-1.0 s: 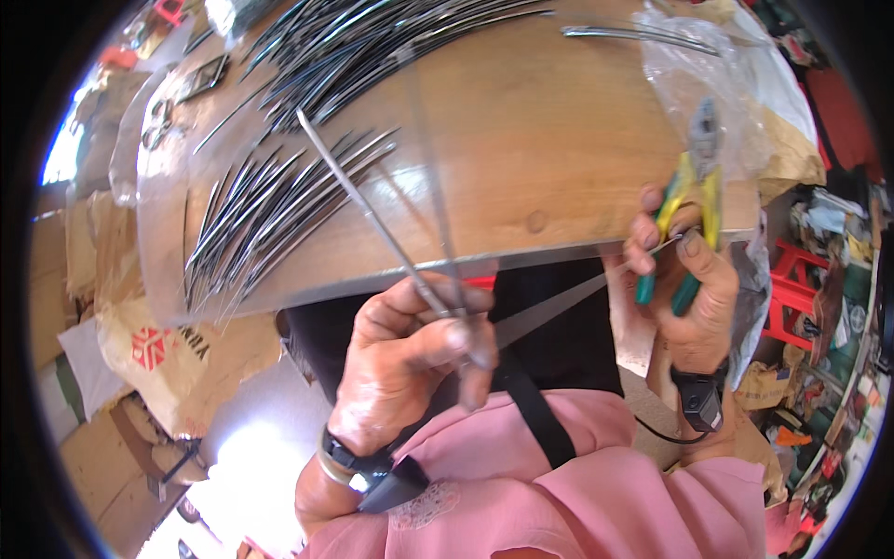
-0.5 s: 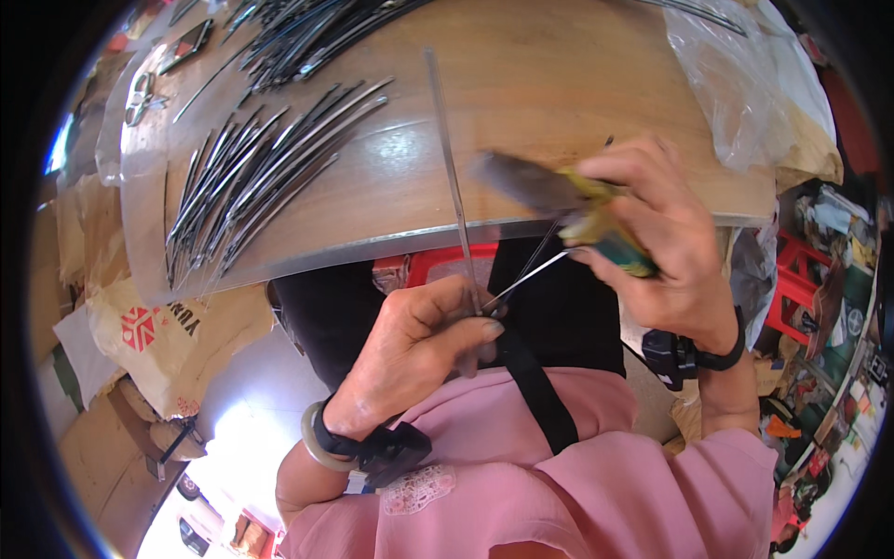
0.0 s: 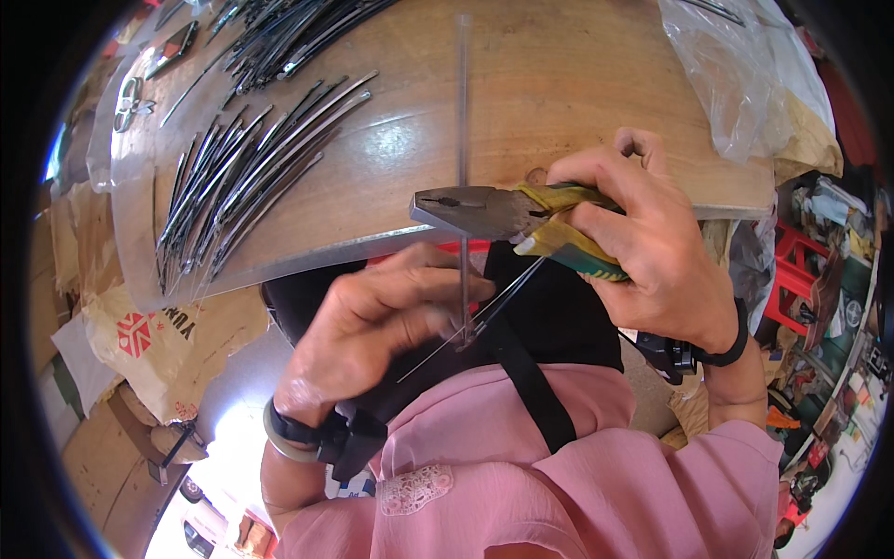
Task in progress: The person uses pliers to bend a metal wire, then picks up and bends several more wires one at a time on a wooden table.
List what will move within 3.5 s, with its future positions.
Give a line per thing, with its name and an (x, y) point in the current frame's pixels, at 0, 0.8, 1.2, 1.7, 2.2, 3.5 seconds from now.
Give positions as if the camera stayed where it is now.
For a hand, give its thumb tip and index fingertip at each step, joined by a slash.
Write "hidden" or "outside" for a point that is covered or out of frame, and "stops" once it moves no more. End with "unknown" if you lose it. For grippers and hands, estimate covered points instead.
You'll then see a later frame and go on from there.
yellow and green pliers: (528, 221) (604, 265) (536, 277) (426, 219) (723, 122) (579, 121)
hinged dark metal rib with wire: (465, 305) (533, 323) (491, 305) (299, 219) (274, 162) hidden
shiny silver metal rib: (705, 6) (705, 6) (705, 6) (705, 6) (705, 6) outside
left hand: (444, 320)/(481, 279) (501, 287)/(495, 272) (458, 268)/(444, 264) (350, 201)/(336, 211) (247, 196)/(234, 167) outside
right hand: (581, 258)/(579, 229) (580, 343)/(589, 277) (557, 334)/(562, 284) (485, 288)/(497, 243) (744, 171)/(746, 145) (610, 181)/(629, 142)

